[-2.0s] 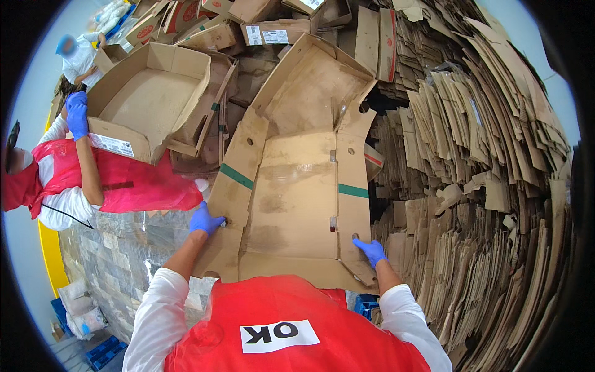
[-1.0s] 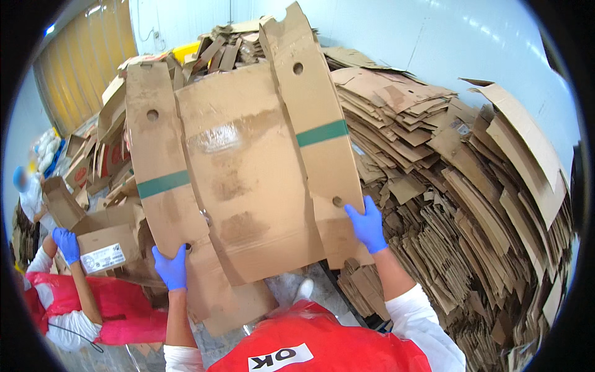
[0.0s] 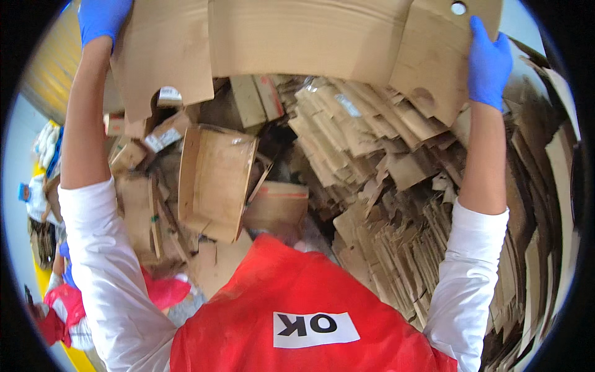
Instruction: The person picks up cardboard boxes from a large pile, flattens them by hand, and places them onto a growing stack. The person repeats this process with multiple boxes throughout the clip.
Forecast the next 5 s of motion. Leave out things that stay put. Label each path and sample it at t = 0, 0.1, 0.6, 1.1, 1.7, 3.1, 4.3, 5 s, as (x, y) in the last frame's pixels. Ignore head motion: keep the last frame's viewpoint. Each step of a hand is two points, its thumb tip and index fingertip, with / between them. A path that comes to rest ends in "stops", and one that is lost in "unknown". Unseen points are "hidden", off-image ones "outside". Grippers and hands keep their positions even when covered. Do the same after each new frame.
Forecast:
flattened cardboard box with green stripes: (302, 33) (319, 18) outside (410, 0) (407, 37) (416, 41) (410, 43) (403, 42)
right hand: (474, 19)/(483, 26) (481, 16)/(489, 26) (480, 11)/(487, 24) (495, 44)/(498, 53) (483, 90)/(482, 98) (487, 90)/(495, 101) (460, 73)/(474, 74) (449, 61)/(463, 66)

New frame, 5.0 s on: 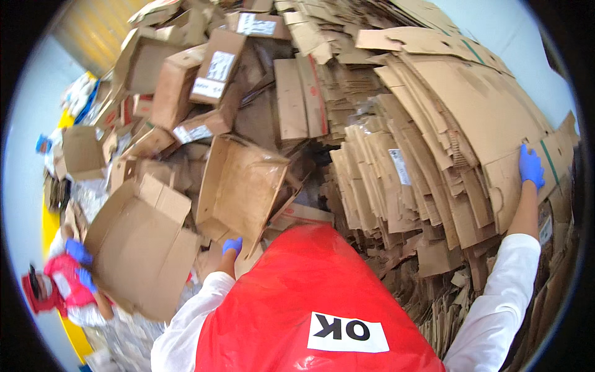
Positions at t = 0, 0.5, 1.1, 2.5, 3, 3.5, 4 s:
open cardboard box with green stripes: hidden hidden hidden (242, 177) (261, 186) (261, 185) (206, 184)
left hand: (244, 238)/(240, 243) (231, 289)/(227, 294) (283, 208)/(271, 203) (176, 36)/(171, 28) (298, 193)/(289, 200) (291, 181)/(292, 189) (207, 196)/(213, 199)
right hand: (522, 145)/(532, 153) (464, 121)/(481, 107) (478, 132)/(492, 116) (486, 140)/(497, 123) (493, 138)/(498, 119) (491, 134)/(496, 117) (488, 138)/(496, 121)

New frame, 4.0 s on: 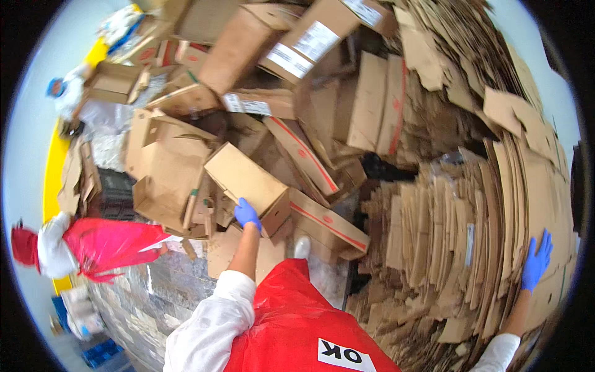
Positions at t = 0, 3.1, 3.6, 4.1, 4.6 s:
open cardboard box with green stripes: (248, 186) hidden outside stops
cardboard box with red stripe and Seara logo: (325, 228) (321, 226) (312, 162) (268, 108) (262, 54)
left hand: (244, 196)/(249, 199) (316, 218)/(317, 221) (314, 158)/(317, 163) (277, 61)/(284, 76) (365, 74)/(340, 47)

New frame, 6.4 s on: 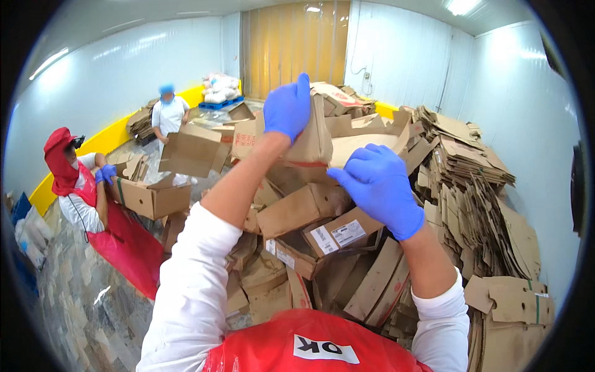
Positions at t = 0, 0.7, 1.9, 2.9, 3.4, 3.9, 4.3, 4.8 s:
cardboard box with red stripe and Seara logo: (325, 144) (355, 182) (412, 261) (429, 171) (382, 182) (372, 230) (359, 238) (346, 236)
left hand: (319, 86)/(312, 104) (298, 147)/(302, 134) (421, 198)/(414, 199) (407, 149)/(397, 123) (348, 95)/(348, 86) (372, 165)/(364, 178) (399, 204)/(386, 206) (388, 172)/(377, 180)
right hand: (341, 172)/(362, 175) (413, 252)/(418, 242) (405, 256)/(411, 254) (526, 190)/(541, 168) (446, 187)/(464, 185) (416, 229)/(422, 227) (375, 229)/(389, 237) (395, 222)/(410, 217)

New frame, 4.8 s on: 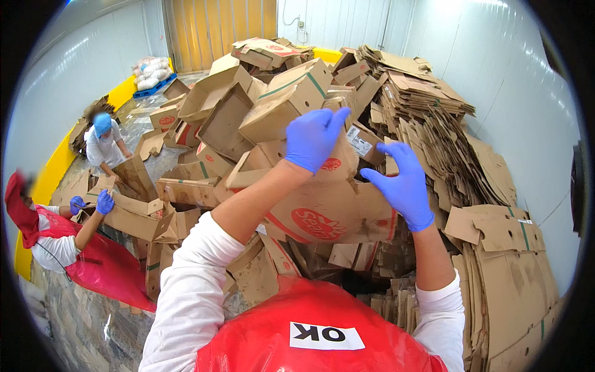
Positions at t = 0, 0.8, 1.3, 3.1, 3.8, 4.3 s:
cardboard box with red stripe and Seara logo: (311, 195) (351, 222) (334, 218) (568, 162) (538, 301) (532, 300)
left hand: (344, 114)/(332, 125) (280, 162)/(297, 175) (339, 176)/(334, 194) unknown
right hand: (365, 169)/(380, 159) (434, 197)/(435, 186) (382, 204)/(390, 167) unknown

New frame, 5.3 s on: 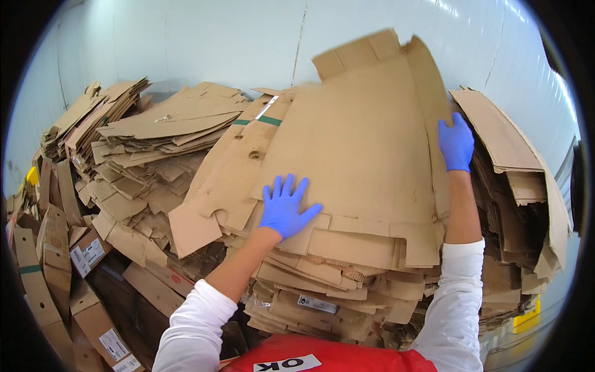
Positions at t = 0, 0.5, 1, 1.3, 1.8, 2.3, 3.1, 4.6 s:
flattened cardboard box with green stripes: (232, 172) (232, 172) (232, 172) (232, 172) (232, 172) (232, 172) (232, 172) (350, 179)
cardboard box with red stripe and Seara logo: (353, 149) (347, 151) (345, 148) (341, 154) (342, 149) (359, 146) (360, 100) (282, 108)
left hand: (316, 206)/(301, 177) (328, 187)/(312, 163) (327, 190)/(315, 163) (321, 193)/(313, 168) (316, 187)/(310, 167) (318, 185)/(309, 167) (344, 152)/(321, 140) (298, 162)/(289, 164)
right hand: (441, 120)/(451, 118) (429, 136)/(433, 128) (396, 98)/(402, 83) (385, 116)/(398, 107) (409, 107)/(418, 107) (392, 74)/(395, 69) (426, 54)/(412, 59) (409, 111)/(407, 107)

